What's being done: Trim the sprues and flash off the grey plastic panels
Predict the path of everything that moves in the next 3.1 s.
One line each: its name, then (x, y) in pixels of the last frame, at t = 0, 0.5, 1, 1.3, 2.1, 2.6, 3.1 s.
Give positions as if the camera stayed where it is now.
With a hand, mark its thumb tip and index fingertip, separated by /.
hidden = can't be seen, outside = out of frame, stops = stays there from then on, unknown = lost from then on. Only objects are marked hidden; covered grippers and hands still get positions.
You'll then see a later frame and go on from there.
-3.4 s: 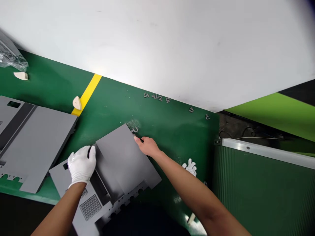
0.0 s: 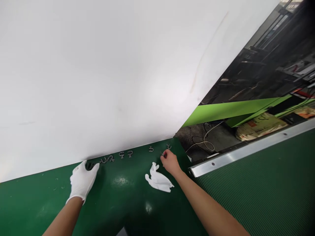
bunch of grey sprue scraps: (112, 158) (126, 155) (124, 160) (121, 161) (133, 174) (143, 185) (152, 187)
left hand: (98, 162)/(86, 161) (118, 163)/(114, 155) unknown
right hand: (164, 156)/(164, 155) (139, 155)/(139, 149) (127, 166)/(125, 159) (130, 162)/(130, 163) unknown

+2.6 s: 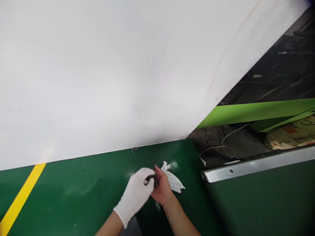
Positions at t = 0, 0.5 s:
bunch of grey sprue scraps: (154, 180) (164, 183)
right hand: (155, 166)/(151, 170) (163, 173)/(158, 172)

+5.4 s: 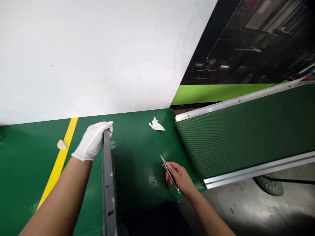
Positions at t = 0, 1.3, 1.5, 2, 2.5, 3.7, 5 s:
grey plastic panel: (110, 187) (106, 191) (107, 192) (108, 193) (109, 193) (103, 194) (107, 196)
metal trimming knife: (169, 173) (118, 136) (118, 137) (119, 139) (118, 142) (129, 180) (134, 221)
left hand: (113, 123)/(111, 133) (111, 121)/(111, 133) (112, 121)/(111, 133) (113, 122)/(110, 133) (113, 122)/(110, 132) (114, 144)/(105, 121) (110, 137)/(111, 127)
right hand: (167, 163)/(163, 166) (117, 135)/(130, 141) (118, 135)/(131, 141) (118, 138)/(132, 144) (119, 141)/(133, 147) (128, 177)/(142, 188) (138, 222)/(145, 227)

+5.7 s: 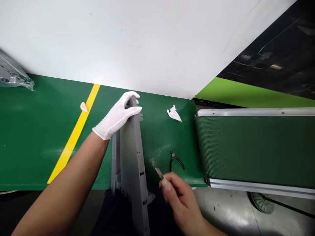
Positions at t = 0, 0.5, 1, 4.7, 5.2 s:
grey plastic panel: (130, 164) (130, 162) (139, 163) hidden (115, 150)
metal trimming knife: (161, 176) (165, 175) (182, 176) hidden hidden
left hand: (140, 109)/(140, 99) (138, 108)/(139, 95) (149, 171)/(143, 165) unknown
right hand: (160, 186)/(162, 196) (159, 161)/(162, 172) (180, 161)/(180, 174) unknown

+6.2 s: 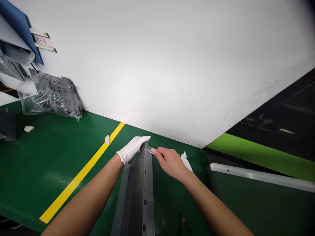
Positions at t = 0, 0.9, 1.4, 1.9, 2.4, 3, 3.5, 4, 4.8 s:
grey plastic panel: (138, 195) (136, 200) (137, 201) (136, 199) (137, 207) (139, 219) (139, 217) (140, 216) (142, 213)
metal trimming knife: (153, 151) (152, 152) (153, 154) (157, 157) (167, 205) outside outside outside outside
left hand: (151, 137)/(149, 144) (150, 138)/(151, 143) (151, 137)/(147, 145) (150, 137)/(148, 143) (152, 154)/(149, 138) (150, 149)/(148, 142) stops
right hand: (154, 150)/(164, 160) (154, 152)/(162, 161) (155, 154)/(163, 163) (159, 156)/(164, 169) (169, 201)/(175, 224) outside outside outside outside

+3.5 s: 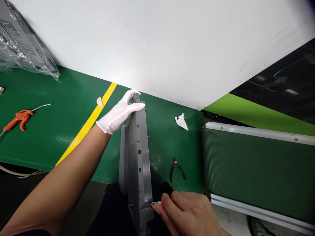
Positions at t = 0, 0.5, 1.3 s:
metal trimming knife: (150, 205) (151, 206) (164, 188)
right hand: (158, 205)/(165, 208) (160, 205)/(165, 207) (154, 202)/(166, 196)

